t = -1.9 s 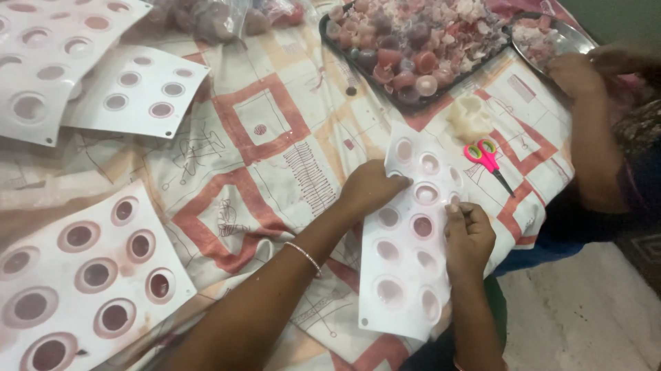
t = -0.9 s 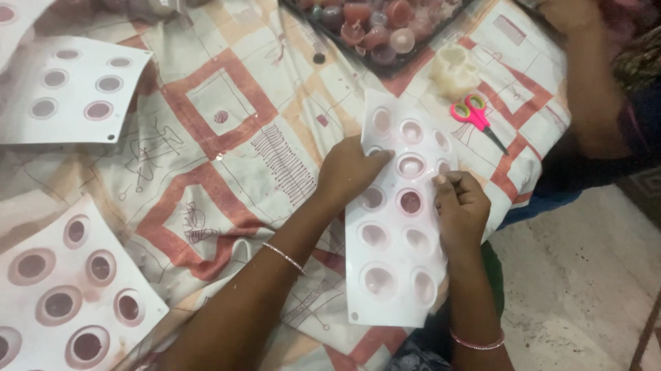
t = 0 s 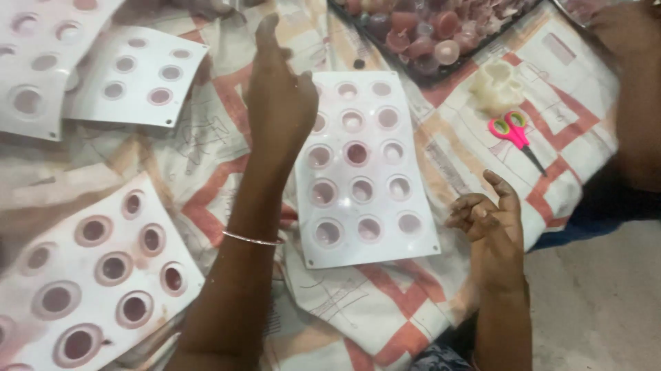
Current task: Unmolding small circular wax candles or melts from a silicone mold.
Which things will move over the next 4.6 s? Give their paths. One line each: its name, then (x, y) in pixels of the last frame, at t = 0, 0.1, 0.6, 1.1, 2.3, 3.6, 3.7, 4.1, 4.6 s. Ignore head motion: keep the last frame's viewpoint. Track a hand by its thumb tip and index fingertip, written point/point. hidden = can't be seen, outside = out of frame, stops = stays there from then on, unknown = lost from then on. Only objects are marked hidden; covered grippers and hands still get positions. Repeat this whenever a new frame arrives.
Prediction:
white 15-cavity silicone mold: (360, 167) (360, 167) (355, 163) (360, 164) (360, 164) (360, 164) (360, 164) (360, 164) (342, 160)
left hand: (301, 77)/(270, 18) (318, 85)/(300, 45) (353, 91)/(315, 42) (363, 113)/(351, 91) (347, 142)/(343, 134) (230, 77)/(242, 97) (231, 78)/(242, 98) (253, 66)/(268, 63) (319, 67)/(309, 76)
right hand: (484, 208)/(488, 173) (471, 204)/(481, 172) (416, 222)/(438, 187) (459, 231)/(458, 195) (472, 214)/(455, 186) (455, 198)/(441, 186) (456, 195)/(442, 184) (452, 195)/(439, 184) (323, 262)/(315, 220)

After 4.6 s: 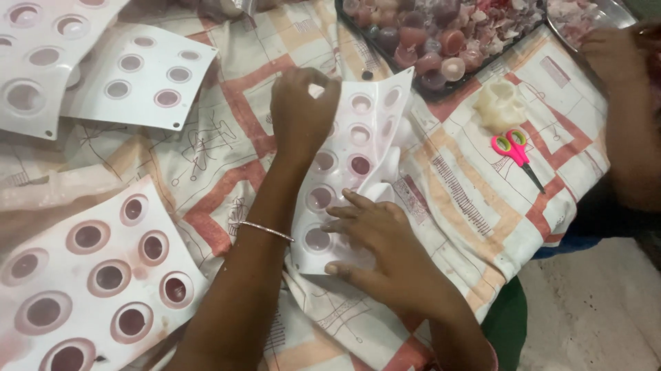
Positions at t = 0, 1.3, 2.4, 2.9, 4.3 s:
white 15-cavity silicone mold: (351, 173) (362, 176) (379, 132) (387, 129) (373, 143)
left hand: (334, 82)/(322, 89) (331, 63)/(333, 75) (321, 59)/(354, 71) (368, 88)/(362, 77) (368, 109)/(360, 110)
right hand: (332, 275)/(325, 232) (335, 159)/(362, 173) (417, 113)/(393, 110) (462, 96)/(432, 84) (433, 95)/(407, 101)

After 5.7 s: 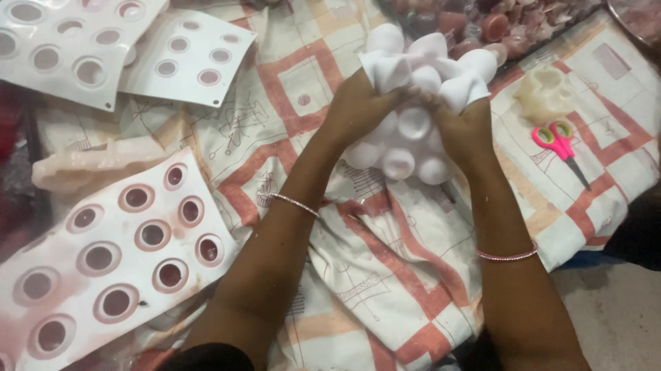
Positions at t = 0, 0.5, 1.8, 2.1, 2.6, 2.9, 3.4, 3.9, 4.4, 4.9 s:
white 15-cavity silicone mold: (418, 101) (417, 119) (417, 119) (420, 118) (419, 122) (421, 114) (415, 112) (445, 85) (423, 81) (411, 76)
left hand: (417, 92)/(398, 85) (418, 95)/(416, 83) (422, 97)/(412, 90) (429, 95)/(413, 90) (421, 86)/(407, 89) (420, 102)/(411, 88) (414, 93)/(400, 84) (389, 111)/(350, 79) (381, 66)/(381, 69) (376, 78)/(355, 24)
right hand: (399, 122)/(401, 101) (409, 113)/(407, 93) (430, 101)/(427, 92) (434, 93)/(434, 89) (426, 100)/(434, 78) (424, 101)/(435, 75) (417, 97)/(432, 75) (494, 101)/(443, 61) (367, 128)/(374, 94) (410, 102)/(415, 85)

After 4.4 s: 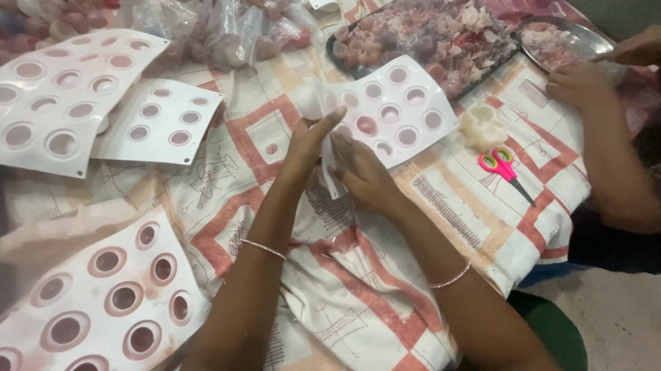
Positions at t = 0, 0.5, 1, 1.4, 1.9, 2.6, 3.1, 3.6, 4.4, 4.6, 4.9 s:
white 15-cavity silicone mold: (377, 118) (366, 116) (349, 162) (352, 156) (351, 159) (348, 156) (351, 158) (355, 157) (359, 139) stops
round pink wax candle: (367, 126) (359, 119) (350, 164) (349, 152) (352, 156) (348, 155) (353, 159) (356, 156) (361, 136) (369, 138) (374, 135)
left hand: (337, 111)/(340, 112) (334, 121)/(307, 79) (340, 139)/(325, 128) (340, 149)/(330, 124) (341, 149)/(330, 120) (338, 141)/(301, 119) (349, 153)/(321, 127) (349, 145)/(332, 136) (350, 121)/(332, 92) (355, 122)/(344, 90) (357, 121)/(345, 104)
right hand: (333, 166)/(336, 135) (370, 137)/(373, 122) (350, 168)/(345, 160) (353, 159)/(352, 146) (355, 166)/(358, 144) (347, 155)/(347, 129) (358, 144)/(358, 130) (365, 134)/(364, 120) (352, 143)/(378, 129) (358, 144)/(357, 121) (363, 140)/(359, 128)

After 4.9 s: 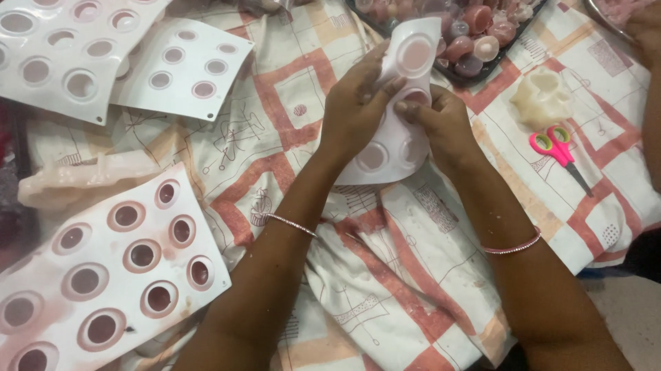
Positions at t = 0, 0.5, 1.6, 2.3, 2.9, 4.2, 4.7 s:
white 15-cavity silicone mold: (395, 107) (388, 104) (386, 109) (385, 110) (386, 121) (395, 131) (385, 117)
round pink wax candle: (415, 102) (403, 97) (399, 104) (403, 106) (405, 107) (419, 105) (404, 93)
left hand: (399, 84)/(388, 65) (383, 74)/(367, 56) (380, 76)/(365, 57) (372, 73)/(374, 76) (380, 68)/(376, 62) (396, 87)/(389, 97) (379, 72)/(355, 38)
right hand: (403, 107)/(399, 94) (394, 101)/(397, 94) (401, 134)/(392, 96) (406, 142)/(393, 102) (393, 144)/(381, 122) (408, 144)/(404, 111) (394, 131)/(390, 106)

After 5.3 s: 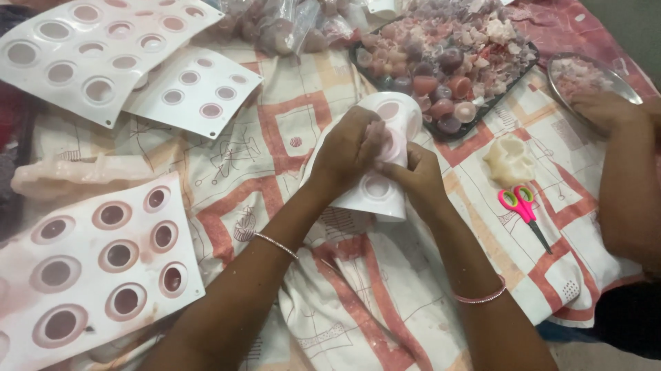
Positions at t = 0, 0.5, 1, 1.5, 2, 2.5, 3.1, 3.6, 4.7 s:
white 15-cavity silicone mold: (374, 155) (363, 150) (360, 145) (360, 145) (360, 145) (360, 145) (358, 146) (363, 149) (397, 165)
round pink wax candle: (376, 138) (322, 119) (354, 159) (487, 128) hidden hidden hidden hidden hidden
left hand: (380, 126)/(379, 125) (296, 91)/(328, 106) (363, 128)/(365, 152) (345, 104)/(366, 147) (370, 119)/(368, 148) (329, 102)/(328, 94) (324, 117)/(273, 81) (324, 109)/(327, 116) (332, 126)/(325, 114)
right hand: (381, 167)/(379, 154) (402, 139)/(416, 162) (346, 185)/(373, 131) (467, 126)/(501, 104) (437, 160)/(440, 167) (459, 135)/(468, 129) (410, 148)/(412, 144) (415, 145)/(410, 142) (451, 157)/(470, 159)

